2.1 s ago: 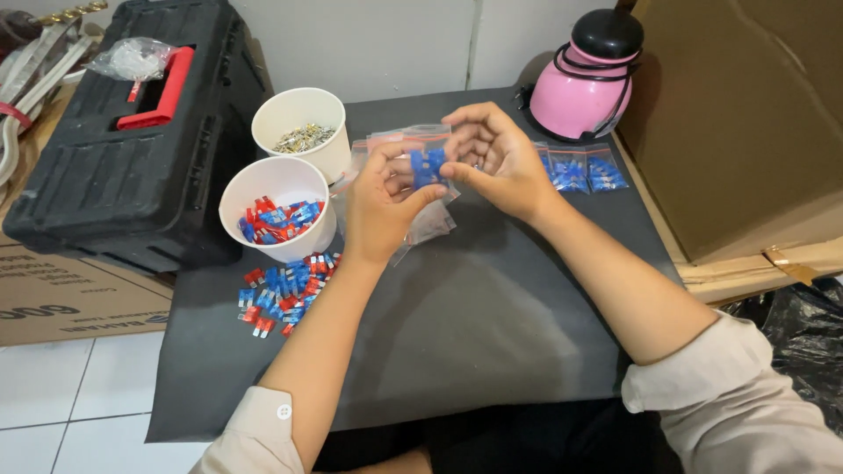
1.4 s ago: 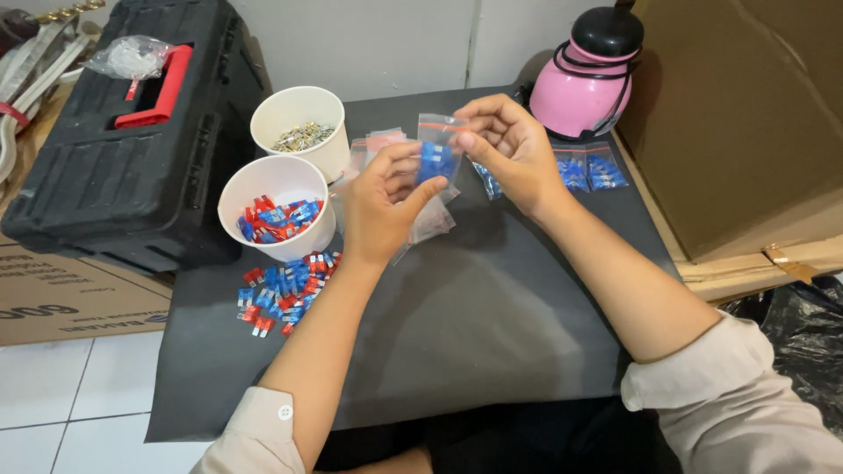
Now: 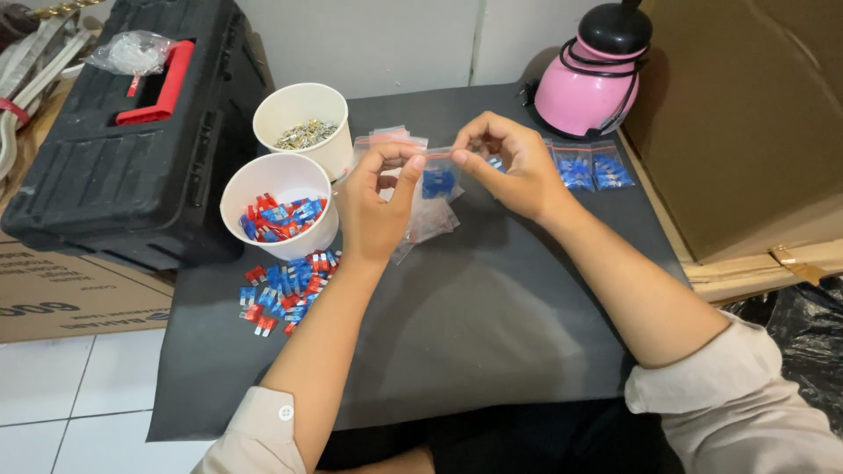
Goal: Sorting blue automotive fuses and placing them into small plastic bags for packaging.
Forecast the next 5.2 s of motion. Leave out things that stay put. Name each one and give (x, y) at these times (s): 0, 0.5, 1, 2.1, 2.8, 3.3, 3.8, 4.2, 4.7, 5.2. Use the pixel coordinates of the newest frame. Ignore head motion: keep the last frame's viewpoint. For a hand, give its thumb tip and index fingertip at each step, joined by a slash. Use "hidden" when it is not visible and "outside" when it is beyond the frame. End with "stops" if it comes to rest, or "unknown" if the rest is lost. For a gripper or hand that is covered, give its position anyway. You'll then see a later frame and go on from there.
small zip bag of blue fuses: (439, 175) (439, 177) (440, 183) (438, 183) (446, 173) (461, 173) (484, 150) (502, 160) (504, 163) (491, 165)
left hand: (422, 154)/(420, 154) (434, 165)/(426, 164) (438, 167)/(429, 170) (433, 168)/(421, 171) (429, 164)/(429, 162) (446, 171)/(435, 143) (473, 169)/(457, 130) (490, 173)/(467, 135) (498, 182)/(504, 146) (497, 199)/(494, 145)
right hand: (449, 154)/(454, 149) (443, 167)/(449, 157) (442, 163)/(452, 158) (444, 168)/(449, 165) (461, 156)/(467, 154) (475, 146)/(479, 146) (500, 127)/(503, 97) (518, 132)/(517, 94) (533, 162)/(532, 146) (583, 156)/(585, 144)

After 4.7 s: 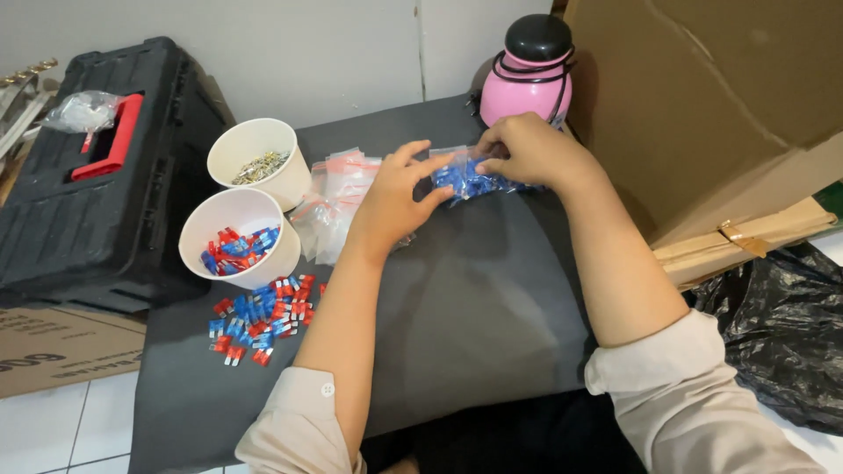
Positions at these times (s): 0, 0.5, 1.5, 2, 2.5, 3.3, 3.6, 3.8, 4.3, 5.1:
small zip bag of blue fuses: (454, 174) (442, 177) (438, 177) (451, 171) (451, 175) (443, 181) (440, 177) (439, 177) (448, 174) (447, 176)
second zip bag of blue fuses: (479, 182) (479, 182) (464, 176) (470, 173) (469, 175) (464, 177) (464, 177) (464, 177) (470, 176) (472, 176)
left hand: (451, 192)/(451, 157) (453, 208)/(442, 157) (450, 205)/(437, 167) (462, 195)/(455, 161) (457, 198)/(455, 172) (454, 207)/(449, 162) (447, 202)/(444, 164) (449, 205)/(445, 165) (457, 202)/(452, 167) (502, 222)/(503, 132)
right hand: (481, 169)/(480, 155) (531, 159)/(532, 147) (489, 179)/(484, 153) (499, 193)/(490, 164) (489, 179)/(490, 161) (560, 179)/(551, 161) (555, 174)/(544, 162) (542, 168)/(533, 154) (489, 176)/(485, 155) (437, 124)/(373, 120)

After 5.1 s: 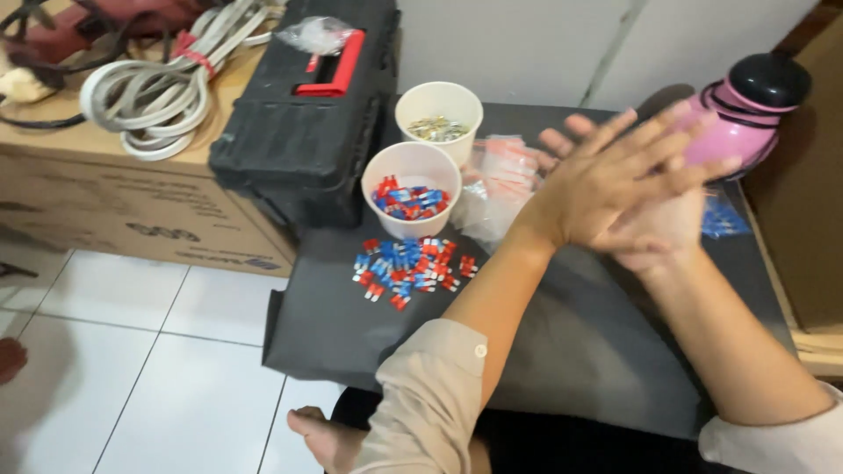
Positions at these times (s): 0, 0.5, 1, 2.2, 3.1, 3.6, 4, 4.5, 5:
blue blade fuse: hidden hidden hidden (527, 277) (608, 266) (612, 264) (613, 263) (608, 261) (606, 258)
blue blade fuse: hidden hidden hidden (547, 277) (632, 277) (629, 270) (633, 270) (621, 264) (621, 263)
left hand: (675, 250)/(717, 170) (401, 183)/(393, 138) (383, 267)/(371, 247) (548, 305)/(542, 278) (636, 321)/(626, 275) (638, 318)/(628, 271) (635, 318)/(629, 267) (635, 320)/(623, 269) (583, 354)/(583, 306)
right hand: (682, 144)/(611, 121) (462, 235)/(450, 222) (397, 261)/(399, 255) (560, 301)/(554, 274) (650, 284)/(650, 273) (651, 281)/(647, 265) (651, 283)/(653, 266) (650, 284)/(639, 266) (619, 297)/(630, 257)

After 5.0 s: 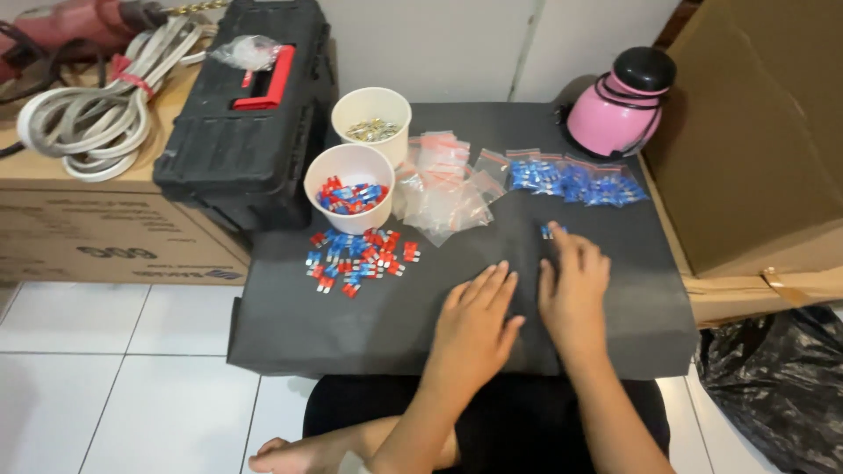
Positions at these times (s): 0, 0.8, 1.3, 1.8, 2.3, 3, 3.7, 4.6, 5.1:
blue blade fuse: hidden hidden (439, 268) (553, 248) (545, 242) (552, 246) stops
blue blade fuse: hidden hidden hidden hidden hidden hidden (319, 241) (527, 264) (529, 260)
left hand: (519, 319)/(516, 276) (347, 272)/(345, 265) (437, 277)/(441, 277) (544, 267)/(541, 253) (537, 255)/(531, 240) (297, 261)/(285, 251) (315, 245)/(310, 241) (532, 270)/(524, 263) (493, 264)/(481, 246)
right hand: (550, 264)/(552, 227) (370, 275)/(367, 267) (452, 273)/(443, 262) (554, 259)/(554, 248) (552, 251)/(542, 231) (348, 260)/(335, 251) (382, 255)/(381, 252) (553, 264)/(549, 261) (530, 254)/(543, 221)

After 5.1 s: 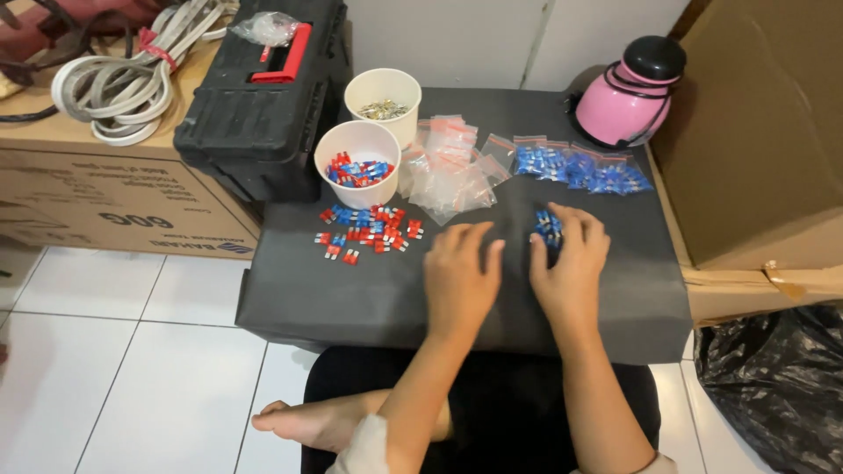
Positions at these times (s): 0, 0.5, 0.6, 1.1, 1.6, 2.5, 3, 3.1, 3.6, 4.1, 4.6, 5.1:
blue blade fuse: hidden hidden hidden hidden (483, 249) (532, 240) (530, 245) (529, 246) (529, 246) (529, 246) (529, 246) hidden
blue blade fuse: hidden hidden hidden hidden (499, 262) (544, 236) hidden hidden hidden hidden hidden hidden
blue blade fuse: hidden hidden hidden hidden hidden hidden hidden hidden hidden (399, 233) (493, 270) (533, 252)
blue blade fuse: hidden hidden hidden hidden hidden hidden hidden hidden hidden hidden (514, 284) (549, 252)
left hand: (500, 244)/(489, 226) (345, 247)/(339, 237) (349, 246)/(342, 236) (340, 228)/(339, 223) (481, 263)/(484, 260) (528, 251)/(532, 219) (355, 224)/(343, 205) (345, 217)/(338, 202) (348, 224)/(345, 214) (393, 239)/(395, 231) (493, 266)/(491, 259) (528, 251)/(509, 234)
right hand: (536, 236)/(551, 204) (377, 235)/(375, 219) (379, 235)/(376, 224) (389, 218)/(383, 217) (505, 271)/(500, 266) (534, 243)/(551, 195) (475, 233)/(482, 201) (433, 234)/(425, 210) (367, 222)/(372, 222) (437, 266)/(428, 261) (518, 292)/(515, 286) (558, 258)/(553, 255)

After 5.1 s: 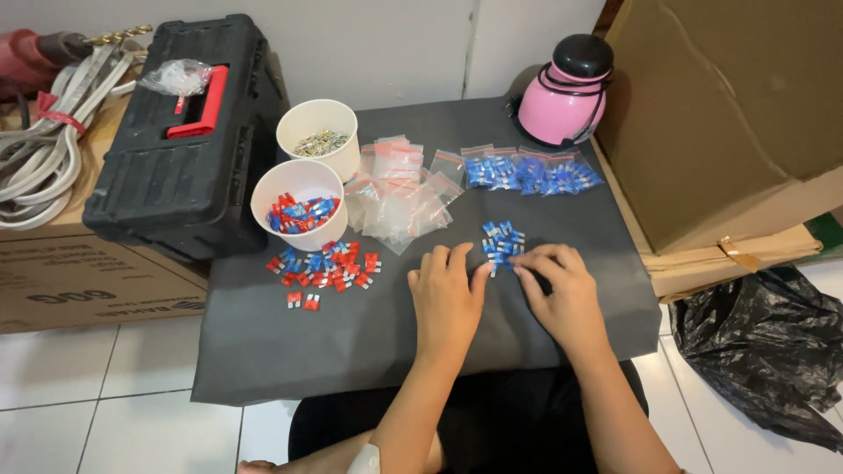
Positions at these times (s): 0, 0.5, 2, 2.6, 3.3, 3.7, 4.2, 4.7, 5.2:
empty clear zip bag: (447, 166) (447, 166) (435, 171) (458, 118) (445, 137) (427, 148) (436, 163) (442, 164) (422, 157)
left hand: (489, 265)/(468, 250) (467, 249)/(461, 241) (434, 232)/(437, 214) (430, 206)/(423, 187) (426, 150)/(427, 141) (411, 146)/(410, 145) (428, 155)/(416, 158) (444, 172)/(424, 124) (410, 148)/(400, 109)
right hand: (519, 268)/(514, 265) (472, 262)/(474, 219) (439, 195)/(434, 172) (462, 118)/(457, 105) (443, 137)/(450, 107) (434, 148)/(440, 115) (429, 148)/(428, 152) (433, 145)/(427, 156) (428, 172)/(430, 135)

